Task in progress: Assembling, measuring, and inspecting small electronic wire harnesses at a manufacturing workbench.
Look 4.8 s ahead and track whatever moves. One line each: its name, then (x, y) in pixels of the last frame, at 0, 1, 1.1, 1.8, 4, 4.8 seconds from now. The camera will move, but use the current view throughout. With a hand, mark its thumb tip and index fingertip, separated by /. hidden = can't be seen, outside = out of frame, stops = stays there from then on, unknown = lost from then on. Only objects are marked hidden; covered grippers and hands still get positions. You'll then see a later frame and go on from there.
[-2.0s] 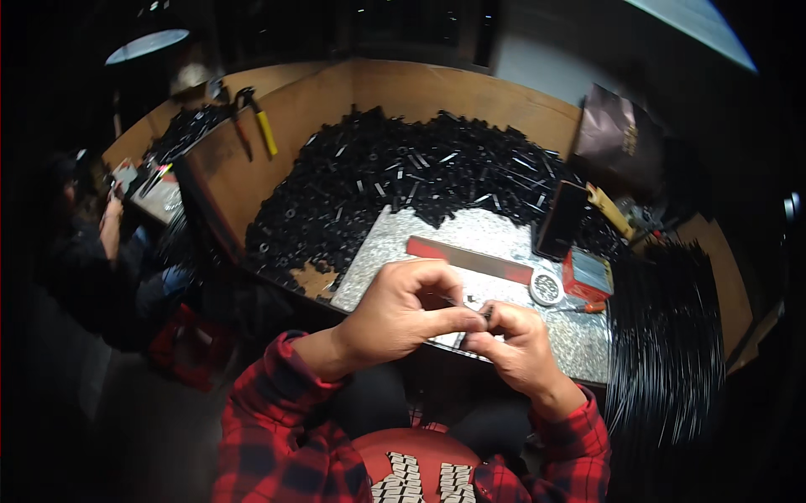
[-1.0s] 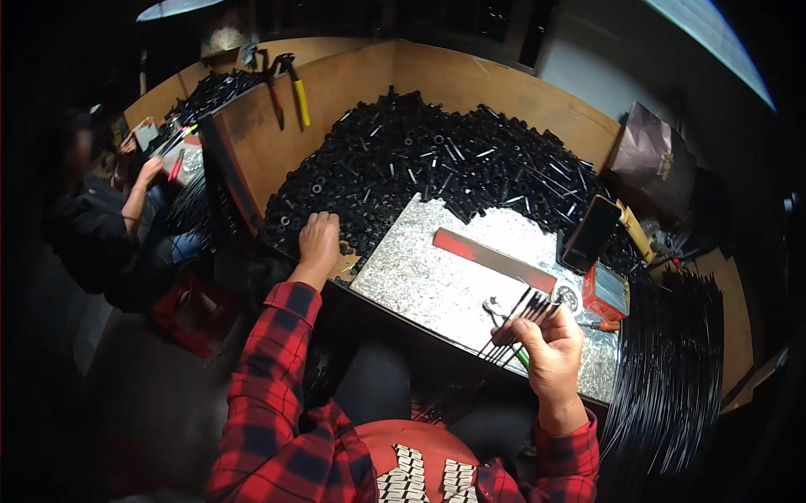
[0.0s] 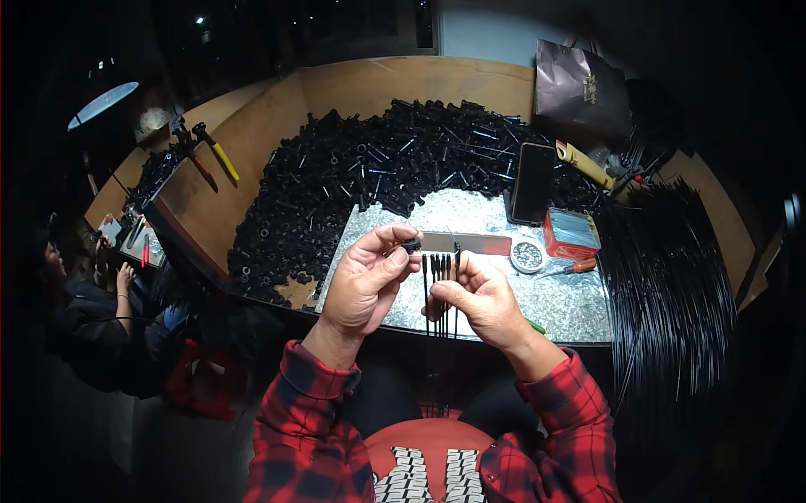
bundle of black umbrella ribs: (441, 304) (428, 318) (428, 319) (424, 325) hidden (377, 365)
black plastic umbrella hub: (411, 245) (428, 271) (426, 273) (421, 286) hidden (375, 358)
green-handled pincers: (529, 323) (529, 323) (529, 323) (529, 323) (529, 323) (473, 307)
left hand: (401, 251)/(412, 230) (405, 276)/(418, 257) (404, 279)/(416, 259) (403, 296)/(422, 272) (387, 331)/(383, 324) (392, 351)/(384, 348)
right hand: (437, 285)/(438, 281) (427, 296)/(418, 301) (425, 299)/(418, 306) (435, 310)/(409, 327) (466, 338)/(469, 326) (490, 319)/(502, 311)

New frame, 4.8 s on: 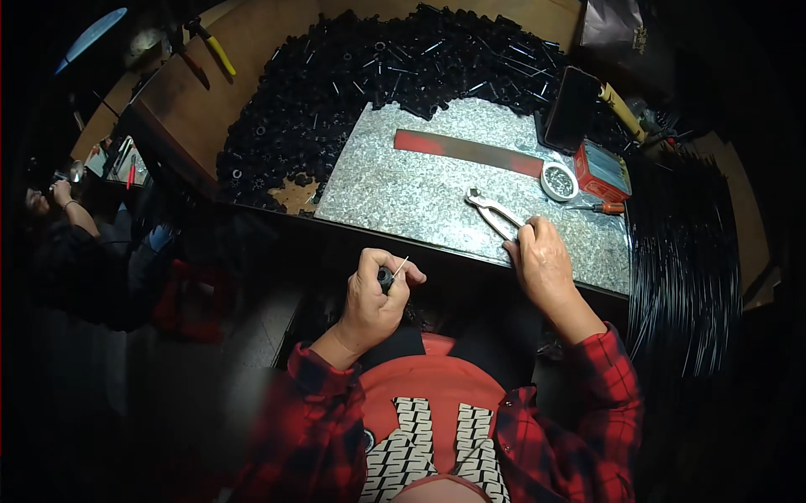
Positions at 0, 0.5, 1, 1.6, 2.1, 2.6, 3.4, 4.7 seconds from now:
bundle of black umbrella ribs: (385, 284) (376, 279) (393, 288) (399, 291) (410, 302) (416, 300) (405, 296) (398, 289)
black plastic umbrella hub: (384, 275) (374, 273) (391, 280) (397, 285) (408, 297) (414, 294) (403, 291) (396, 283)
green-handled pincers: (510, 226) (525, 219) (498, 255) (490, 297) (475, 342) (478, 334) (460, 316) (535, 157)
left hand: (405, 269)/(396, 264) (402, 265)/(388, 242) (439, 302)/(398, 249) (451, 309)/(417, 268) (447, 348)/(435, 300) (452, 345)/(440, 300) (447, 338)/(436, 282) (455, 320)/(409, 241)
right hand: (513, 245)/(527, 238) (519, 250)/(540, 246) (510, 258)/(523, 237) (517, 303)/(525, 302) (497, 379)/(494, 351) (506, 377)/(499, 352) (477, 339)/(486, 326) (556, 178)/(562, 174)

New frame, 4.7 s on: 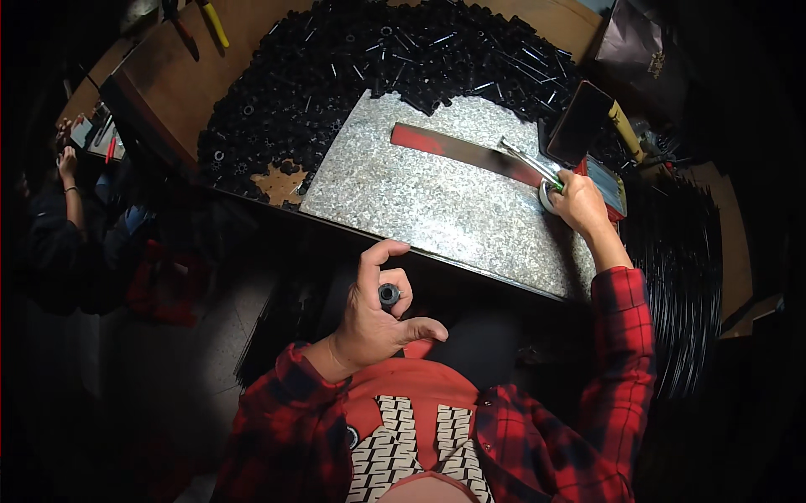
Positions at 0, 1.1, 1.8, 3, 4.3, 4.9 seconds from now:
bundle of black umbrella ribs: (389, 301) (420, 316) (420, 325) (357, 296) (390, 300) (385, 311)
black plastic umbrella hub: (388, 294) (419, 309) (419, 319) (354, 289) (388, 294) (384, 304)
green-handled pincers: (539, 169) (467, 297) (474, 286) (463, 325) (467, 323) (466, 339)
left hand: (448, 336)/(405, 249) (470, 351)/(435, 257) (467, 361)/(438, 269) (417, 339)/(381, 241) (447, 324)/(409, 252) (438, 329)/(410, 256)
right hand: (556, 191)/(561, 187) (437, 318)/(443, 306) (438, 325)/(436, 309) (494, 343)/(477, 297) (503, 333)/(483, 290) (497, 354)/(475, 317)

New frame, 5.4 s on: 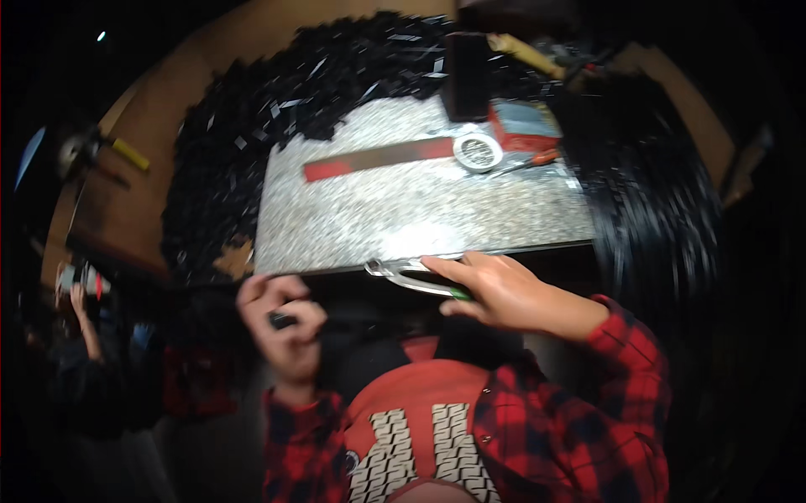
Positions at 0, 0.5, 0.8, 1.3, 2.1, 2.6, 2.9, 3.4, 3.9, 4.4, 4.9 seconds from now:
green-handled pincers: (426, 280) (461, 220) stops
bundle of black umbrella ribs: hidden hidden (610, 189) (619, 178) (640, 97) (522, 48) (402, 116) (350, 161) (332, 167) (309, 246) (294, 229)
right hand: (451, 308)/(427, 257) (561, 176)/(573, 169) (605, 197)/(618, 192) (615, 183)/(623, 185) (632, 98)/(644, 118) (524, 70)/(548, 75) (408, 136)/(448, 120) (356, 157)/(363, 176) (339, 182)/(360, 176) (399, 303)/(386, 243) (639, 163)/(650, 157)

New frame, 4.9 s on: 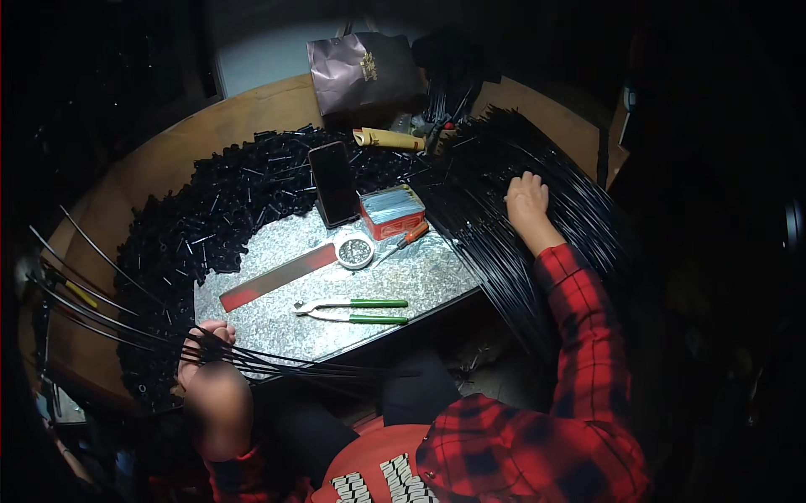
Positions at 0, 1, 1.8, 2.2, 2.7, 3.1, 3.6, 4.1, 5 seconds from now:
bundle of black umbrella ribs: (220, 352) (224, 358) (222, 366) (228, 363) (239, 352) (253, 340) (238, 344) (229, 350) (231, 290)
small bunch of black umbrella ribs: hidden hidden hidden (547, 162) (518, 91) (350, 201) (264, 291) (238, 330) hidden
left hand: (222, 333)/(221, 328) (230, 337)/(234, 331) (233, 345)/(238, 342) (235, 347)/(241, 346) (252, 338)/(240, 320) (263, 323)/(186, 280) (248, 330)/(201, 301) (234, 339)/(224, 314) (234, 282)/(233, 267)
right hand: (509, 196)/(517, 186) (536, 169)/(537, 168) (476, 216)/(484, 213) (559, 155)/(558, 154) (548, 101)/(555, 102) (376, 198)/(383, 190) (278, 297)/(298, 305) (247, 332)/(261, 347) (323, 365)/(310, 364)

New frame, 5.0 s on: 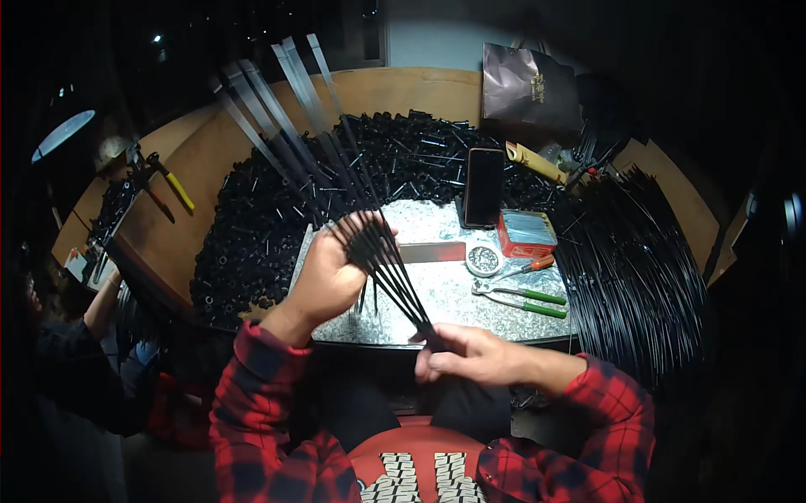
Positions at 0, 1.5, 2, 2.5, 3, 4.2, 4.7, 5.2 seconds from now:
bundle of black umbrella ribs: (371, 251) (406, 324) (403, 321) (395, 318) (396, 318) (397, 312) stops
left hand: (380, 246)/(387, 231) (415, 358)/(412, 308) (412, 356)/(405, 307) (410, 365)/(407, 305) stops
right hand: (432, 356)/(414, 349) (416, 386)/(425, 377) (423, 355)/(430, 348) (593, 210)/(587, 213) (562, 239)/(563, 236) (428, 243)/(422, 238) stops

